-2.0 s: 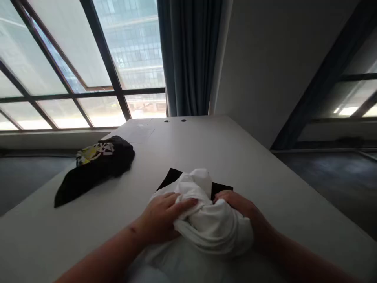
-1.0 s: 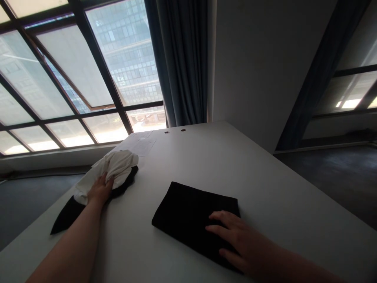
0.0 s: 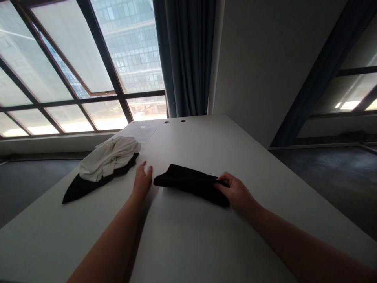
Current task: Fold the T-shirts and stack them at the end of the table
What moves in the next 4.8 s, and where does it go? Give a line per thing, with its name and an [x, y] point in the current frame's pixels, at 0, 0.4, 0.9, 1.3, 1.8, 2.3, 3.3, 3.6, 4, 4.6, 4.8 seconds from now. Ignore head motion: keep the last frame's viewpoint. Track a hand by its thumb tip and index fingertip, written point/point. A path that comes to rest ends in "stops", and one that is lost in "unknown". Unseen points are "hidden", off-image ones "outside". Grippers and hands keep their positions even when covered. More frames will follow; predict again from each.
black T-shirt with pink lettering: [191, 183] [199, 186] [198, 202] [197, 200] [181, 210] [181, 212] [175, 216] [177, 216] [182, 217] [189, 224] [188, 224]
left hand: [150, 167]/[146, 161] [162, 172]/[170, 177] [173, 184]/[180, 187] [173, 177]/[173, 184] [157, 168]/[145, 155] [170, 190]/[171, 184] [172, 200]/[171, 193] [173, 191]/[173, 192] [177, 193]/[179, 196] [186, 205]/[186, 196] [187, 213]/[184, 204]
right hand: [213, 184]/[218, 184] [224, 172]/[225, 186] [215, 193]/[213, 181] [218, 189]/[219, 189] [210, 223]/[204, 217] [213, 223]/[195, 206] [208, 238]/[194, 229] [207, 234]/[195, 229] [209, 223]/[195, 217] [207, 225]/[196, 220] [209, 218]/[197, 213]

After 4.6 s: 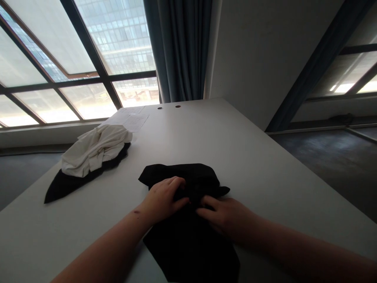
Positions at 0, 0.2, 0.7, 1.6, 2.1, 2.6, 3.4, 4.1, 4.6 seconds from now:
black T-shirt with pink lettering: [190, 220] [189, 220] [193, 212] [193, 206] [198, 203] [198, 188] [190, 186] [194, 185] [194, 175]
left hand: [185, 198]/[185, 188] [186, 206]/[183, 197] [170, 179]/[171, 180] [202, 236]/[206, 209] [187, 205]/[194, 178] [151, 176]/[153, 171] [170, 198]/[178, 187] [178, 201]/[183, 180] [150, 161]/[149, 159]
right hand: [208, 218]/[197, 213] [210, 211]/[198, 205] [224, 195]/[212, 193] [208, 205]/[198, 199] [224, 175]/[216, 182] [229, 181]/[223, 192] [214, 195]/[204, 178] [215, 196]/[208, 195] [236, 162]/[234, 162]

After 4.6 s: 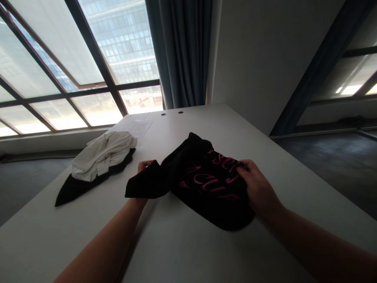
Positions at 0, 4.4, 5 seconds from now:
black T-shirt with pink lettering: [197, 179] [111, 147] [109, 149]
left hand: [154, 165]/[154, 163] [103, 171]/[94, 164] [181, 186]/[180, 173]
right hand: [238, 167]/[236, 167] [215, 221]/[204, 215] [210, 192]/[206, 176]

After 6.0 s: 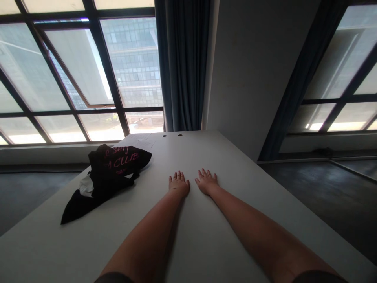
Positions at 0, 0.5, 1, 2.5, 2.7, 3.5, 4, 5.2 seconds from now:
left hand: [188, 180]/[183, 173] [182, 172]/[178, 166] [182, 167]/[181, 162] [181, 163]/[178, 159] [182, 164]/[179, 159] [177, 182]/[174, 175] [178, 194]/[177, 183] unknown
right hand: [196, 178]/[199, 171] [190, 172]/[194, 165] [189, 167]/[191, 161] [186, 164]/[189, 158] [185, 164]/[188, 158] [192, 189]/[188, 178] [193, 198]/[189, 185] unknown

